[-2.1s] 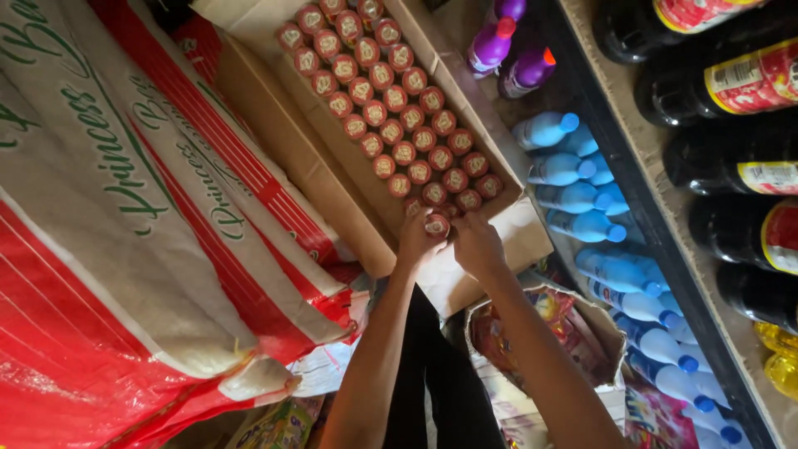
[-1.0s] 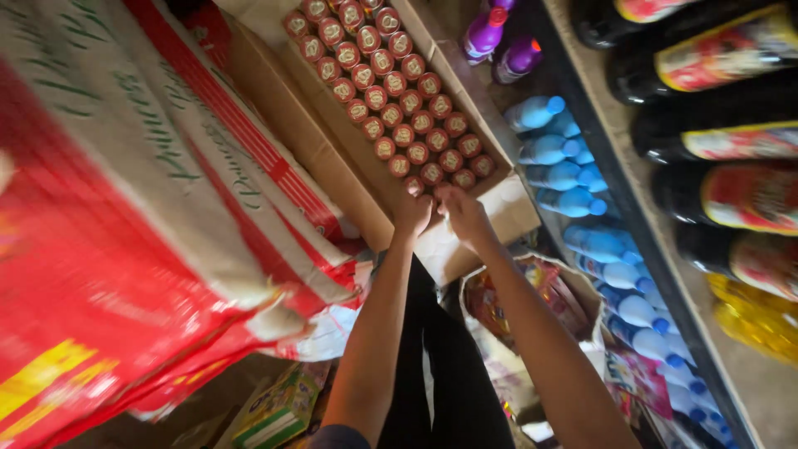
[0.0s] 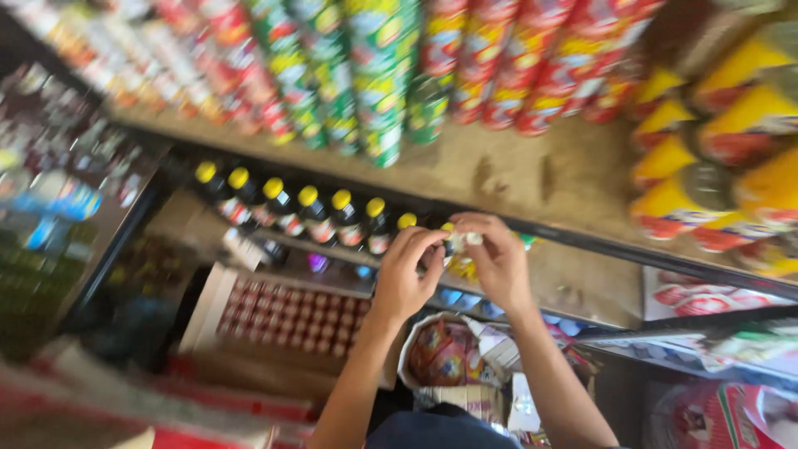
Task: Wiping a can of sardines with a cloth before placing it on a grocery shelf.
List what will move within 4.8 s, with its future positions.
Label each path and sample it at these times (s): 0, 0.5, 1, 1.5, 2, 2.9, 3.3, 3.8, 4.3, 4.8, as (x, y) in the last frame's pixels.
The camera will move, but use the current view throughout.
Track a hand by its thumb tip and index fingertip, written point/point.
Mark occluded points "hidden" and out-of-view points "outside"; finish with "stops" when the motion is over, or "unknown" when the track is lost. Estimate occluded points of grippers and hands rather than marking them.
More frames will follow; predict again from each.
red sardine can: hidden (438, 115) (412, 123) (430, 104) (438, 148) (361, 148) (343, 151) (356, 164) (366, 173) (367, 175)
small white cloth: (466, 238) (439, 268) (423, 274) (427, 247) (492, 172) (380, 187) (359, 183) (366, 174) (370, 159) (367, 133)
left hand: (443, 248)/(450, 234) (429, 204)/(437, 188) (423, 144)/(417, 113) (443, 124)/(444, 109) (435, 143)/(418, 109) (353, 133)/(367, 118) (339, 141)/(349, 125) (342, 153)/(356, 137) (357, 152)/(373, 139) (351, 156)/(366, 144)
right hand: (463, 237)/(454, 231) (442, 273)/(435, 261) (431, 278)/(416, 270) (431, 252)/(422, 242) (485, 168)/(500, 158) (392, 175)/(383, 173) (359, 189)/(352, 181) (367, 186)/(356, 186) (371, 158)/(373, 157) (363, 137)/(365, 132)

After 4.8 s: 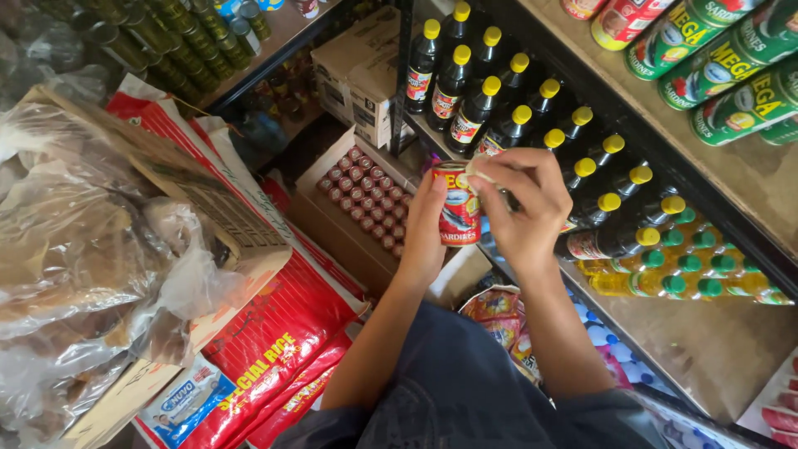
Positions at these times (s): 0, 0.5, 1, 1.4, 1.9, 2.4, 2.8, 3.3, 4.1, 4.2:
red sardine can: (458, 206) (462, 219) (462, 210) (463, 204) (461, 209) (462, 207) (456, 197) (468, 203) (487, 215) (514, 269)
small white cloth: (479, 168) (458, 181) (475, 177) (479, 186) (473, 180) (478, 184) (468, 190) (480, 176) (506, 280) (541, 259)
left hand: (444, 181)/(458, 170) (451, 185)/(467, 183) (455, 179)/(467, 176) (461, 180)/(468, 168) (452, 177)/(465, 161) (458, 182)/(469, 174) (454, 170)/(464, 161) (461, 170)/(473, 159) (471, 202)/(480, 191) (516, 230)/(530, 222)
right hand: (473, 171)/(478, 168) (462, 175)/(464, 170) (471, 173)/(471, 165) (472, 182)/(474, 173) (467, 173)/(469, 166) (469, 175)/(472, 167) (461, 181)/(465, 173) (472, 168)/(477, 162) (495, 273)/(494, 265) (535, 258)/(540, 249)

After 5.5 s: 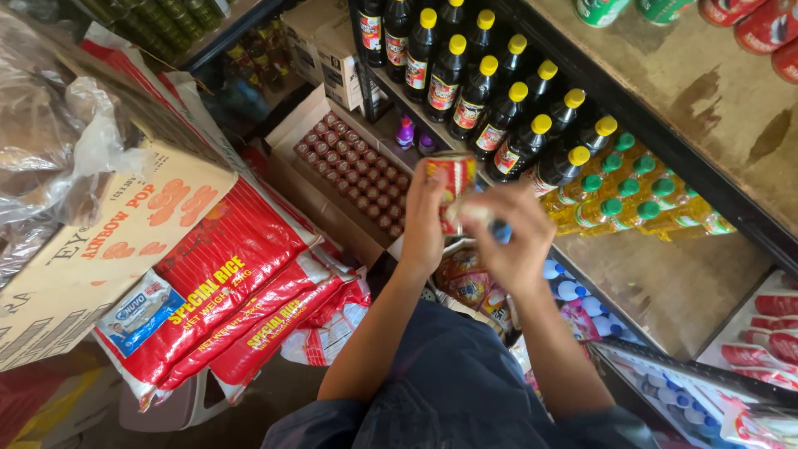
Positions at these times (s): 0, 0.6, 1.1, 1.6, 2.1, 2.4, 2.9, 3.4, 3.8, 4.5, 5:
red sardine can: (451, 192) (473, 213) (483, 214) (471, 207) (464, 207) (465, 208) (472, 212) (478, 212) (476, 208) (462, 197) (466, 185)
small white cloth: (471, 212) (494, 180) (504, 184) (494, 189) (480, 203) (483, 202) (496, 189) (503, 185) (496, 207) (482, 224) (473, 232)
left hand: (443, 171)/(459, 159) (464, 178)/(479, 168) (477, 181)/(488, 178) (460, 179)/(459, 161) (456, 177)/(470, 171) (458, 171)/(476, 168) (465, 185)/(480, 174) (476, 181)/(488, 165) (466, 172)/(489, 166) (458, 170)/(470, 162) (461, 167)/(471, 155)
right hand: (460, 211)/(467, 206) (479, 182)/(496, 168) (492, 185)/(504, 172) (481, 186)/(491, 176) (471, 199)/(478, 191) (470, 197)/(478, 188) (484, 188)/(496, 176) (490, 185)/(504, 174) (483, 204)/(494, 193) (474, 221)/(479, 211) (468, 229)/(475, 220)

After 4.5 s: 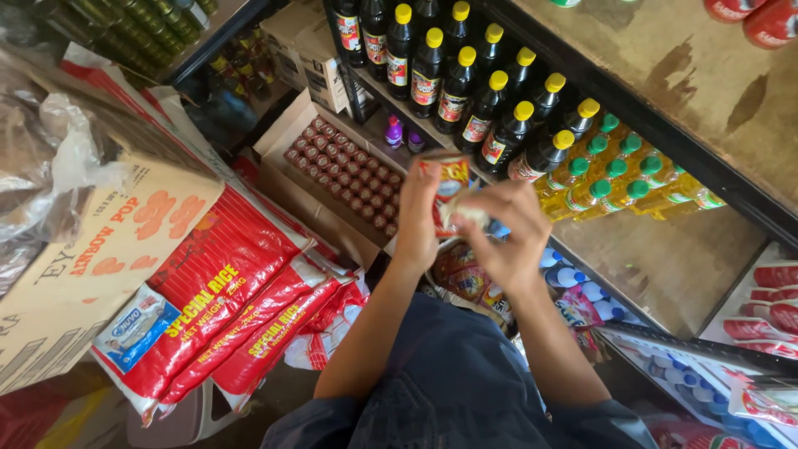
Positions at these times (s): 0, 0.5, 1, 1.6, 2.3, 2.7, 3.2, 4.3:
red sardine can: (446, 191) (448, 179) (438, 179) (461, 202) (454, 189) (465, 209) (461, 205) (452, 143)
small white cloth: (466, 216) (458, 225) (454, 225) (480, 198) (475, 210) (486, 187) (477, 199) (462, 179)
left hand: (439, 165)/(452, 157) (441, 161)/(451, 149) (425, 161)/(436, 154) (457, 167)/(476, 160) (447, 158)/(462, 148) (463, 177)/(476, 170) (451, 169)/(473, 160) (444, 120)/(453, 116)
right hand: (458, 214)/(463, 204) (453, 222)/(459, 213) (438, 222)/(449, 210) (459, 193)/(473, 180) (459, 212)/(472, 196) (473, 187)/(484, 177) (464, 197)/(474, 187) (440, 177)/(454, 165)

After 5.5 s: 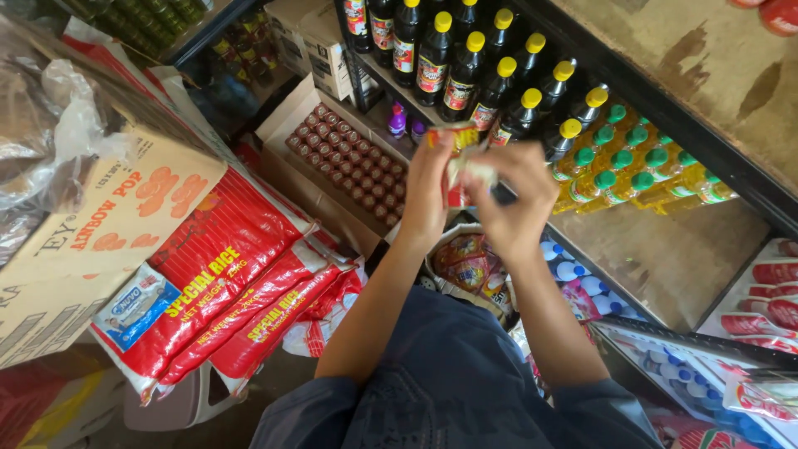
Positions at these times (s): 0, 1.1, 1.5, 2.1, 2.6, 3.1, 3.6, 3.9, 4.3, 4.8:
red sardine can: (455, 163) (454, 157) (456, 152) (465, 157) (466, 165) (456, 172) (454, 157) (466, 181) (472, 186) (473, 185)
small white cloth: (474, 173) (472, 186) (468, 200) (479, 193) (478, 193) (476, 180) (470, 195) (491, 165) (492, 153) (492, 156)
left hand: (449, 134)/(462, 126) (436, 129)/(444, 129) (440, 126)/(450, 122) (449, 137)/(455, 136) (453, 141)/(459, 142) (435, 140)/(447, 142) (441, 132)/(446, 128) (456, 149)/(464, 145) stops
right hand: (463, 171)/(471, 160) (453, 184)/(468, 172) (453, 195)/(465, 184) (466, 191)/(476, 179) (466, 186)/(476, 177) (467, 179)/(474, 166) (463, 195)/(464, 181) (477, 168)/(490, 148) (482, 152)/(490, 140) (481, 155)/(487, 142)

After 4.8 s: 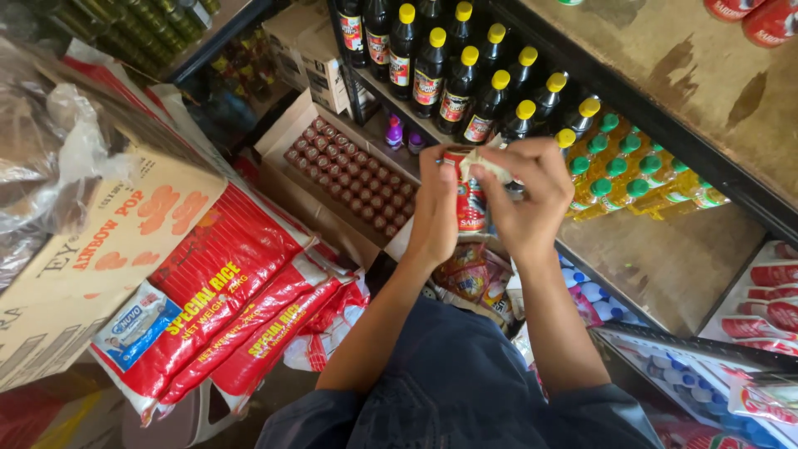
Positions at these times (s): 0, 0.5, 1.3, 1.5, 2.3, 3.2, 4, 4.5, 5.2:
red sardine can: (468, 195) (457, 180) (460, 189) (438, 164) (456, 186) (459, 186) (461, 181) (460, 185) (447, 174)
small white cloth: (485, 166) (473, 169) (483, 159) (455, 211) (469, 179) (477, 165) (477, 183) (479, 176) (460, 194)
left hand: (447, 165)/(461, 150) (425, 155)/(449, 133) (457, 158)/(472, 151) (423, 142)/(446, 137) (439, 154)/(461, 156) (449, 147)/(473, 152) (443, 148)/(458, 154) (450, 155)/(460, 157) (435, 143)/(450, 140)
right hand: (474, 165)/(480, 152) (468, 168)/(469, 161) (475, 157)/(478, 144) (442, 209)/(449, 196) (458, 181)/(466, 167) (467, 167)/(476, 153) (463, 181)/(473, 169) (470, 173)/(475, 163) (455, 194)/(459, 183)

